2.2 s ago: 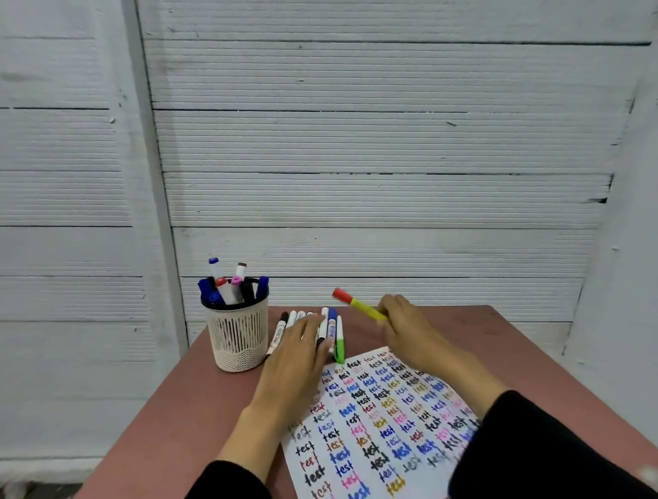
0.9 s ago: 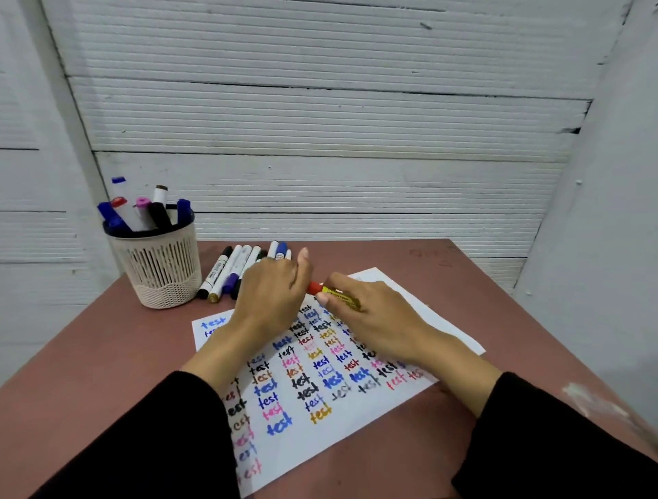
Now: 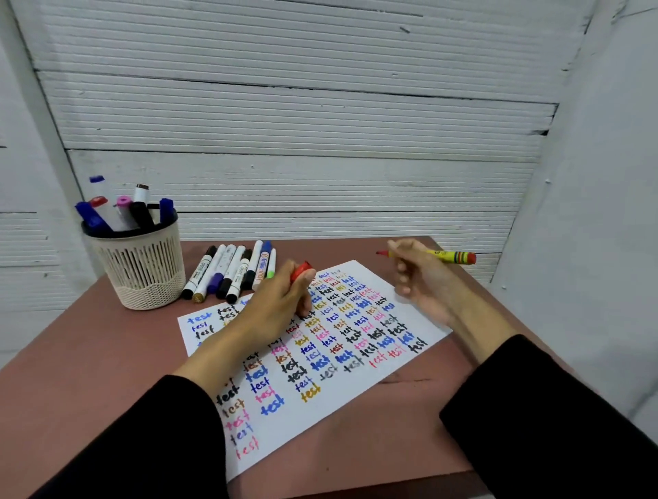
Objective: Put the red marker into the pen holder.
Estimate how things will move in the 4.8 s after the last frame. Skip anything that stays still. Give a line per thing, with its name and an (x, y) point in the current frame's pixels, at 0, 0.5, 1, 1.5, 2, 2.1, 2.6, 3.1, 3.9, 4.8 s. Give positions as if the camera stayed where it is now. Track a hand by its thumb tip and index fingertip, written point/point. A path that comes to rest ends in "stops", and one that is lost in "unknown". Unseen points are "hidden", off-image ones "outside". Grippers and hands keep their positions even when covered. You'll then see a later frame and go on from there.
yellow-bodied red marker: (432, 256) (417, 273) (418, 263) (415, 265) (418, 261) (420, 262) (418, 259) (458, 254) (334, 222) (313, 240)
red marker cap: (300, 272) (308, 275) (302, 273) (300, 273) (301, 273) (301, 273) (302, 274) (290, 256) (271, 240) (254, 244)
left hand: (313, 268)/(305, 285) (319, 270)/(321, 286) (313, 269)/(315, 280) (313, 269)/(314, 280) (313, 269)/(314, 280) (313, 269)/(315, 280) (314, 269)/(314, 281) (307, 253)/(301, 264) (268, 233)/(273, 225) (238, 232)/(253, 242)
right hand: (386, 249)/(394, 253) (368, 265)/(375, 280) (384, 279)/(401, 290) (384, 282)/(398, 292) (391, 279)/(409, 288) (391, 278)/(410, 287) (395, 276)/(411, 282) (413, 244)/(423, 264) (313, 211)/(302, 216) (340, 222)/(326, 238)

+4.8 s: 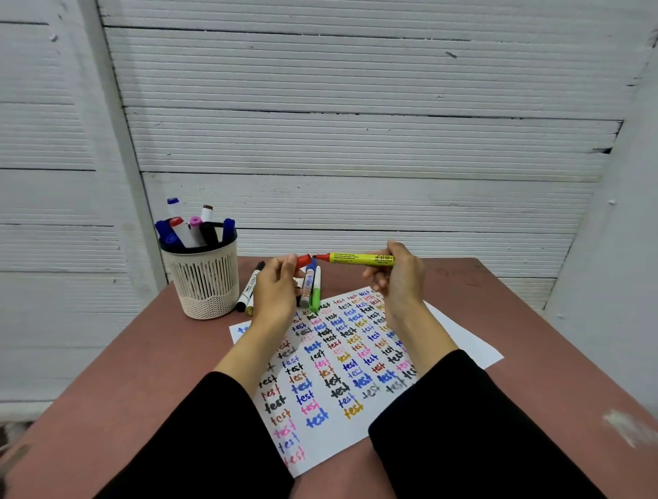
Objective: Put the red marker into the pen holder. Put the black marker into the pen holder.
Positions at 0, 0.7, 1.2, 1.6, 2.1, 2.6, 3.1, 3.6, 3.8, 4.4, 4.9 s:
yellow-bodied red marker: (358, 259) (315, 266) (321, 255) (245, 193) (202, 202) (210, 214) (217, 225) stops
red marker cap: (301, 261) (284, 256) (298, 244) (217, 177) (195, 176) (207, 200) (217, 221) stops
white marker with black ends: (250, 287) (250, 287) (250, 287) (250, 287) (250, 287) (250, 287) (250, 287) (250, 287) (265, 277) (295, 279) (288, 275)
black marker cap: (241, 306) (241, 306) (241, 306) (241, 306) (241, 306) (241, 306) (241, 306) (241, 306) (250, 307) (285, 307) (317, 294)
thin white and green marker: (316, 288) (316, 288) (316, 288) (316, 288) (316, 288) (316, 288) (316, 288) (316, 288) (328, 287) (367, 285) (369, 285)
green marker cap: (315, 300) (315, 300) (315, 300) (315, 300) (315, 300) (315, 300) (315, 300) (315, 300) (326, 299) (363, 300) (362, 302)
blue-ended marker: (307, 284) (307, 284) (307, 284) (307, 284) (307, 284) (307, 284) (307, 284) (307, 284) (320, 276) (354, 275) (355, 279)
white marker with gold cap: (261, 287) (261, 287) (261, 287) (261, 287) (261, 287) (261, 287) (267, 281) (272, 275) (274, 273) (303, 271) hidden
white marker with purple cap: (272, 285) (272, 285) (272, 285) (272, 285) (272, 285) (272, 285) (277, 278) (283, 272) (285, 269) (315, 270) (311, 285)
left hand: (290, 250)/(302, 260) (268, 236)/(281, 253) (288, 229)/(297, 236) (212, 166)/(217, 170) (176, 175)/(189, 157) (210, 201)/(210, 218) (293, 263)/(289, 253) (304, 270)/(269, 260) (319, 277)/(285, 265) (353, 279)/(312, 268) (278, 287)/(278, 286)
right hand: (387, 243)/(373, 259) (323, 268)/(318, 267) (333, 260)/(334, 248) (315, 292)/(312, 283) (311, 299)/(308, 290) (320, 297)/(309, 291) (377, 292)/(368, 278) (372, 293)/(364, 283) (374, 294)/(366, 285) (387, 293)/(381, 283) (388, 292)/(381, 286)

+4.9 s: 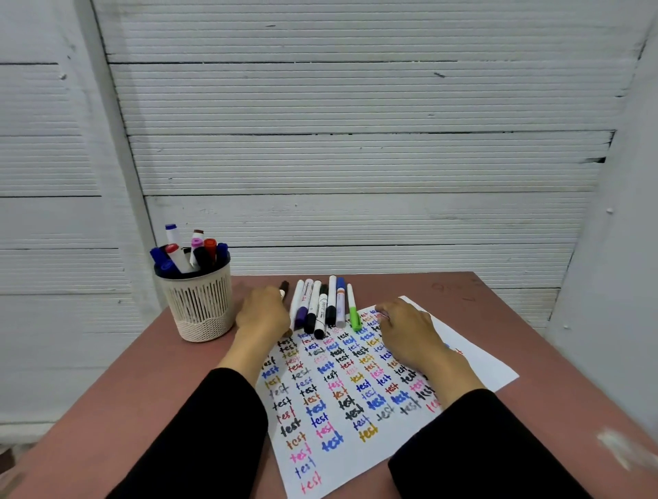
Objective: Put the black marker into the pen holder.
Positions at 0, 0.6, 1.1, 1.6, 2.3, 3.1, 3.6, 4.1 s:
white marker with black ends: (281, 295) (321, 273) (338, 298) (334, 295) (331, 311) (447, 284) (488, 322) (488, 321)
black marker cap: (308, 314) (354, 294) (339, 288) (323, 283) (318, 294) (351, 275) (374, 302) (366, 301)
left hand: (273, 307)/(274, 305) (314, 246)/(319, 252) (349, 293)/(347, 282) (325, 267)/(311, 297) (319, 268)/(298, 306) (350, 272)/(353, 293) (371, 296)/(367, 321) (364, 297)/(359, 317)
right hand: (381, 310)/(375, 304) (404, 277)/(395, 276) (378, 275)/(369, 287) (354, 284)/(357, 287) (323, 295)/(337, 311) (427, 279)/(413, 269) (435, 298)/(435, 306) (430, 313)/(458, 327)

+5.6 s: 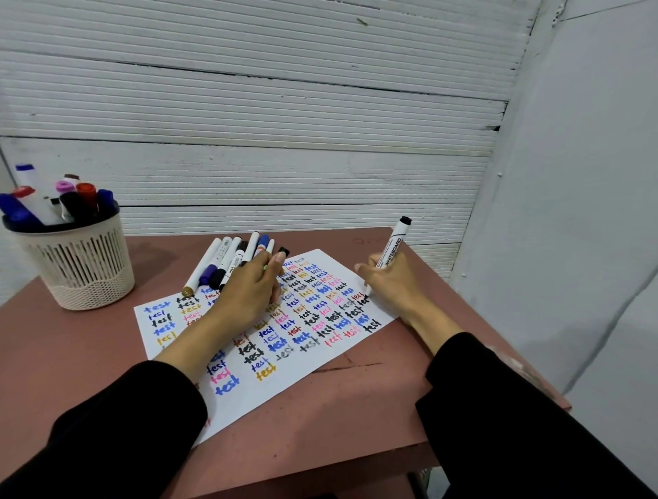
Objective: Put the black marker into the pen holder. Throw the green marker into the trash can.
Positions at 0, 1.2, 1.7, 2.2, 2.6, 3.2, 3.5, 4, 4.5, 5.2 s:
white marker with black ends: (388, 254) (325, 222) (275, 227) (273, 227) (269, 218) (189, 202) (59, 123) (62, 163) (64, 193) (64, 193)
black marker cap: (283, 253) (228, 225) (210, 232) (226, 231) (224, 224) (159, 179) (27, 63) hidden hidden hidden
thin white and green marker: (269, 249) (269, 249) (269, 249) (269, 249) (269, 249) (269, 249) (269, 249) (269, 249) (269, 249) (283, 251)
green marker cap: (262, 273) (262, 273) (262, 273) (262, 273) (262, 273) (262, 273) (262, 273) (262, 273) (262, 273) (272, 261)
left hand: (282, 250)/(282, 275) (228, 225)/(234, 221) (211, 233)/(207, 231) (221, 228)/(227, 226) (215, 217)/(222, 232) (165, 173)/(150, 160) (28, 58)/(27, 36) (69, 157)/(81, 196) (209, 202)/(210, 207) (273, 258)/(261, 244)
right hand: (359, 265)/(375, 270) (287, 196)/(285, 216) (263, 218)/(254, 223) (263, 218)/(267, 230) (253, 207)/(259, 219) (260, 238)/(259, 237) (240, 262)/(231, 253) (238, 269)/(229, 261) (293, 249)/(281, 246) (320, 258)/(312, 244)

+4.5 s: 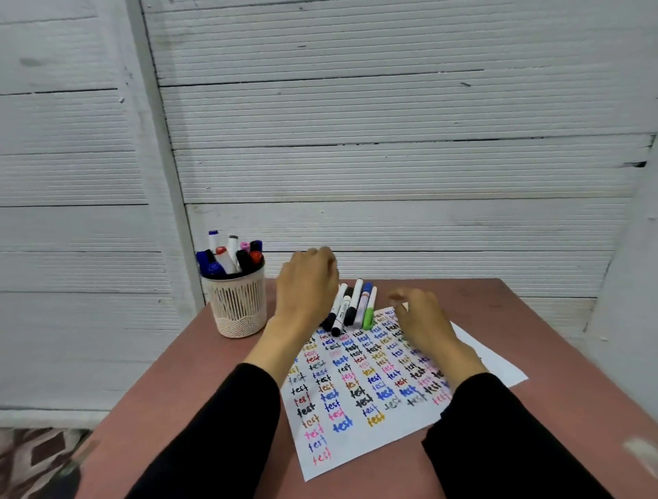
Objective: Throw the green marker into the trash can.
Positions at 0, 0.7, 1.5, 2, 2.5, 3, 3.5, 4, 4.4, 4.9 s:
thin white and green marker: (370, 308) (393, 300) (382, 298) (451, 286) (508, 319) (499, 326) (502, 324) (506, 323) (506, 321) (521, 315)
green marker cap: (368, 319) (379, 311) (369, 293) (378, 281) (393, 297) (393, 299) (395, 301) (396, 301) (397, 302) (404, 302)
left hand: (331, 257)/(330, 261) (379, 307)/(368, 292) (361, 272)/(356, 299) (365, 269)/(369, 283) (392, 297)/(397, 308) (398, 300)/(396, 308) (400, 302)/(399, 308) (399, 303)/(399, 309) (399, 303)/(400, 310) (404, 304)/(406, 307)
right hand: (397, 299)/(386, 295) (423, 309)/(415, 294) (374, 295)/(364, 282) (455, 285)/(441, 274) (474, 303)/(471, 316) (465, 336)/(488, 343) (473, 332)/(494, 340) (476, 330)/(499, 337) (479, 328)/(500, 336) (471, 293)/(493, 322)

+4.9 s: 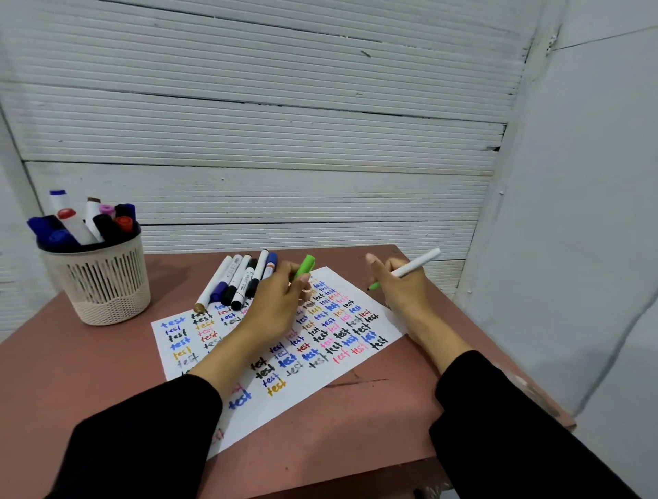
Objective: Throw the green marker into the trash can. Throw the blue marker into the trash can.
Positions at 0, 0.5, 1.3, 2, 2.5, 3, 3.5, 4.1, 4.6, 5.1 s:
thin white and green marker: (405, 269) (315, 243) (270, 241) (254, 250) (342, 259) (634, 363) outside outside hidden hidden
green marker cap: (304, 268) (246, 248) (233, 226) (227, 233) (313, 268) (591, 367) outside outside hidden hidden
left hand: (305, 270)/(308, 274) (248, 251)/(248, 248) (243, 235)/(239, 228) (236, 231)/(245, 230) (313, 272)/(314, 270) (498, 322)/(503, 322) (507, 334)/(493, 358) (507, 324)/(497, 345) (298, 277)/(301, 275) (235, 275)/(237, 271)
right hand: (368, 255)/(385, 281) (307, 235)/(304, 241) (292, 248)/(283, 246) (276, 249)/(264, 273) (367, 238)/(368, 249) (632, 336)/(604, 349) (531, 494)/outside (544, 446)/(534, 446) (404, 280)/(392, 285) (276, 272)/(276, 273)

